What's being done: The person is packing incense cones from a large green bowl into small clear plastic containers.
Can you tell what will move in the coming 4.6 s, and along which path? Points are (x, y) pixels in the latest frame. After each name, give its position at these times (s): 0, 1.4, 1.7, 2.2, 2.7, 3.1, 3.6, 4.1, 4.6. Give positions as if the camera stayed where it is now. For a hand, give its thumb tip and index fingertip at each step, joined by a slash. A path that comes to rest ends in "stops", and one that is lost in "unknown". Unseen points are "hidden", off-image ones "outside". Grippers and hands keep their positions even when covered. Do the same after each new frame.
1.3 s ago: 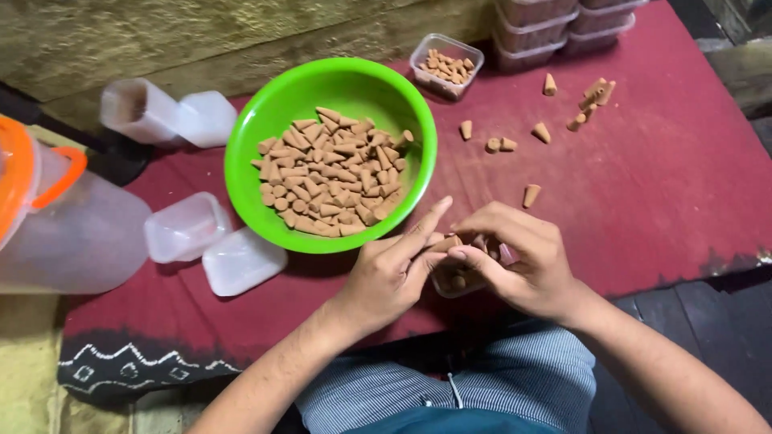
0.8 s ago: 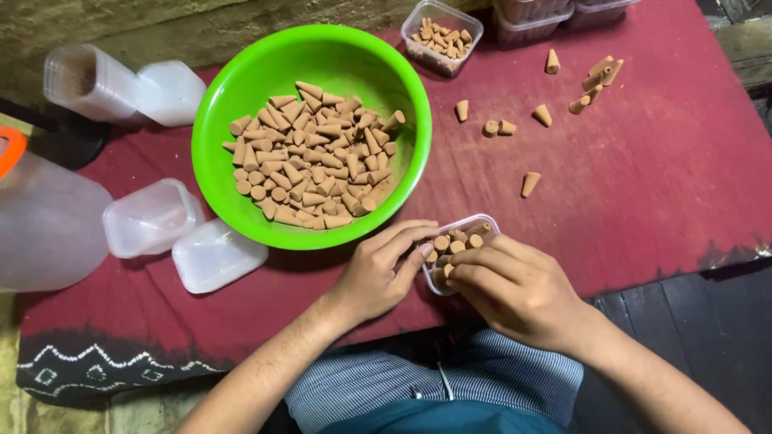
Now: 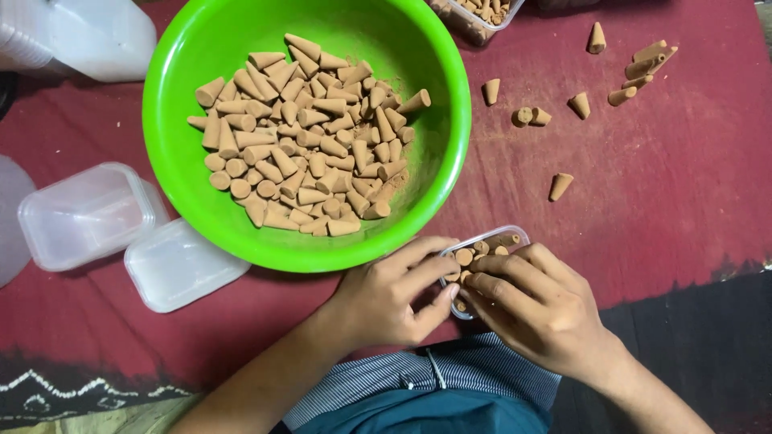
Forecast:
tan incense cone: (415, 102) (415, 102) (415, 102) (425, 103) (373, 83) (286, 105) hidden hidden hidden
left hand: (453, 282)/(465, 260) (488, 311)/(500, 258) (422, 227)/(427, 206) (422, 121)/(429, 109) (371, 99)/(375, 84) (299, 124)/(290, 102) (277, 152)/(281, 149) (308, 163)/(330, 136) (323, 146)/(321, 143)
right hand: (462, 294)/(468, 281) (570, 263)/(566, 259) (577, 263)/(576, 262) (592, 263)/(588, 261) (598, 264)/(591, 265) (591, 265)/(586, 257) (589, 260)/(582, 253) (578, 257)/(574, 250) (577, 261)/(574, 254)

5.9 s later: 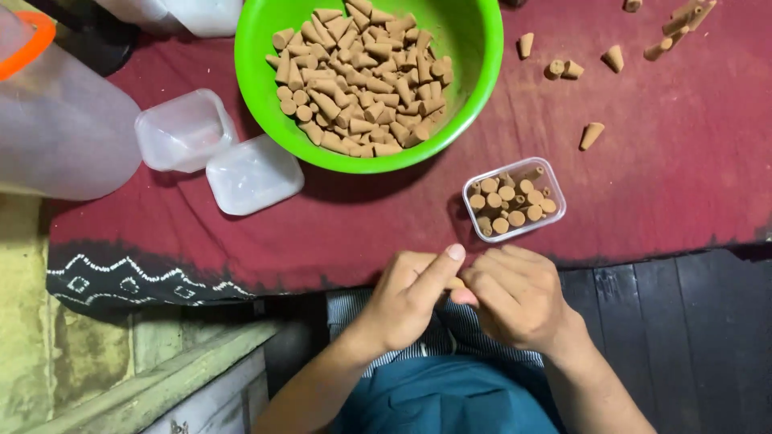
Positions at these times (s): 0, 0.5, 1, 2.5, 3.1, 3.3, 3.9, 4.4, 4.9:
tan incense cone: (455, 283) (456, 303) (465, 309) (506, 210) hidden hidden hidden hidden hidden
tan incense cone: hidden hidden hidden hidden hidden hidden hidden (554, 236) (553, 290)
left hand: (461, 249)/(476, 302) (446, 308)/(447, 324) (442, 301)/(435, 334) (441, 218)/(442, 220) (416, 195)/(413, 198) (353, 136)/(360, 105) (367, 111)/(344, 114) (557, 247)/(541, 237) (565, 326)/(509, 291)
right hand: (462, 288)/(471, 285) (468, 307)/(469, 304) (476, 309)/(459, 309) (485, 238)/(487, 225) (569, 207)/(566, 189) (574, 205)/(565, 196) (586, 203)/(574, 200) (572, 256)/(568, 240) (567, 284)/(538, 289)

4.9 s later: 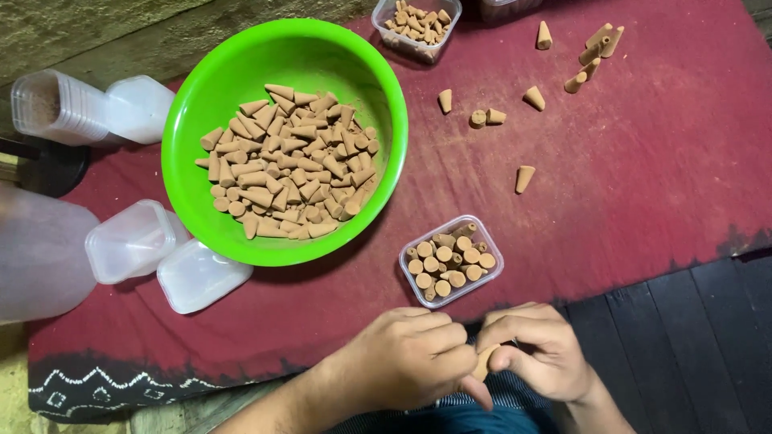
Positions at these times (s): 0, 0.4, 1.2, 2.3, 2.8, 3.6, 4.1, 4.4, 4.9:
tan incense cone: (485, 360) (547, 275) (469, 234) (478, 223) (461, 230) (457, 234) stops
left hand: (500, 400)/(440, 369) (437, 251)/(442, 225) (439, 235)/(448, 220) (439, 237)/(446, 230) (438, 235)/(445, 226) (436, 235)/(444, 225) (447, 241)/(445, 233) (429, 224)/(438, 224) (436, 243)/(436, 231)
right hand: (492, 357)/(477, 356) (533, 293)/(559, 266) (464, 239)/(476, 232) (481, 224)/(490, 218) (452, 235)/(459, 232) (454, 235)/(454, 238) (453, 234)/(455, 241) (464, 227)/(475, 212) (439, 243)/(446, 224)

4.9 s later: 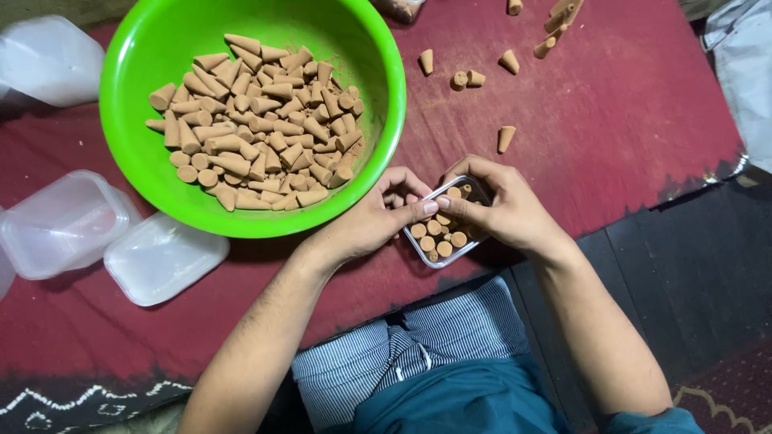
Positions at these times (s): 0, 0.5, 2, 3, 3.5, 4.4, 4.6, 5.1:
small clear container of upright incense cones: (448, 222) (451, 229) (450, 230) (440, 222) (423, 204) (434, 211) (435, 211) (435, 205)
tan incense cone: (476, 78) (476, 78) (476, 78) (476, 78) (476, 78) (476, 78) (472, 78) (468, 162)
left hand: (437, 208)/(432, 197) (446, 235)/(442, 190) (452, 269)/(455, 198) (450, 255)/(435, 187) (414, 239)/(411, 176) (432, 245)/(409, 171) (433, 243)/(409, 167) (440, 231)/(436, 190)
right hand: (439, 207)/(443, 189) (482, 172)/(467, 167) (470, 181)/(459, 174) (461, 188)/(453, 173) (497, 138)/(489, 130) (493, 116)/(498, 88) (475, 84)/(472, 62) (473, 165)/(471, 139)

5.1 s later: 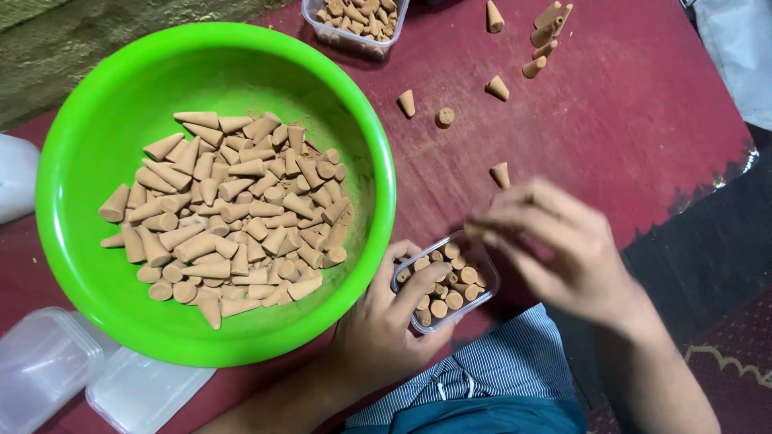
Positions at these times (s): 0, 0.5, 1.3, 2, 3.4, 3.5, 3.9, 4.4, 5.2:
tan incense cone: (475, 228) (470, 256) (450, 258) (441, 258) hidden hidden hidden hidden hidden
tan incense cone: (534, 66) (534, 66) (534, 66) (534, 66) (534, 66) (534, 66) (533, 73) (536, 174) (468, 279)
left hand: (454, 308)/(445, 270) (453, 304)/(439, 264) (447, 302)/(435, 262) (457, 304)/(431, 259) (450, 313)/(433, 269) (453, 313)/(429, 269) (454, 312)/(428, 265) (468, 326)/(441, 260) (461, 305)/(452, 284)
right hand: (483, 240)/(479, 214) (482, 271)/(476, 250) (466, 293)/(447, 272) (444, 263)/(453, 251) (530, 115)/(535, 102) (539, 90)/(551, 69) (532, 73)/(547, 72) (542, 177)/(544, 145) (468, 296)/(480, 289)

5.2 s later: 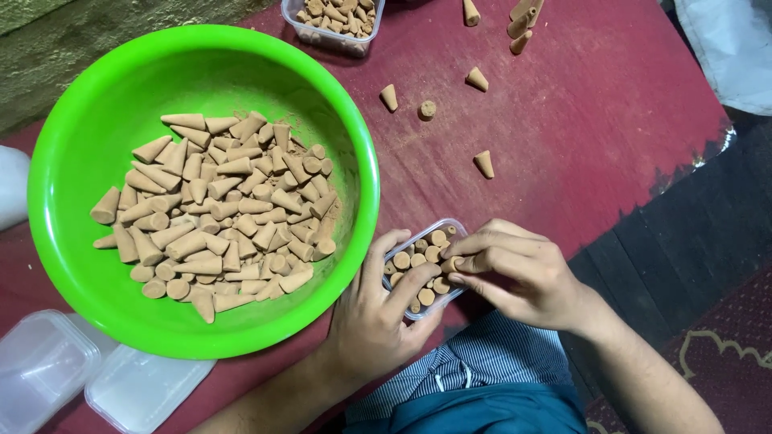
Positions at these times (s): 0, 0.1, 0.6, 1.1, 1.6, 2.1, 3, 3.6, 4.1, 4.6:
tan incense cone: (451, 264) (451, 263) (497, 129) stops
tan incense cone: (470, 12) (470, 12) (470, 12) (465, 4) (442, 259) (431, 261) (430, 269) (408, 293) (409, 288) hidden
left hand: (446, 290)/(436, 269) (444, 289)/(435, 268) (444, 297)/(435, 273) (439, 293)/(431, 281) (436, 283)/(427, 273) (440, 292)/(420, 261) (437, 299)/(421, 264) (421, 309)/(410, 260) (448, 324)/(407, 253) (409, 285)/(397, 247)
right hand: (452, 280)/(463, 273) (452, 282)/(460, 271) (486, 89)/(500, 90) (469, 8)/(476, 15) (473, 289)/(464, 261) (453, 286)/(446, 269) (449, 271)/(440, 260) (447, 310)/(425, 295) (424, 301)/(420, 293) (421, 286)/(418, 286)

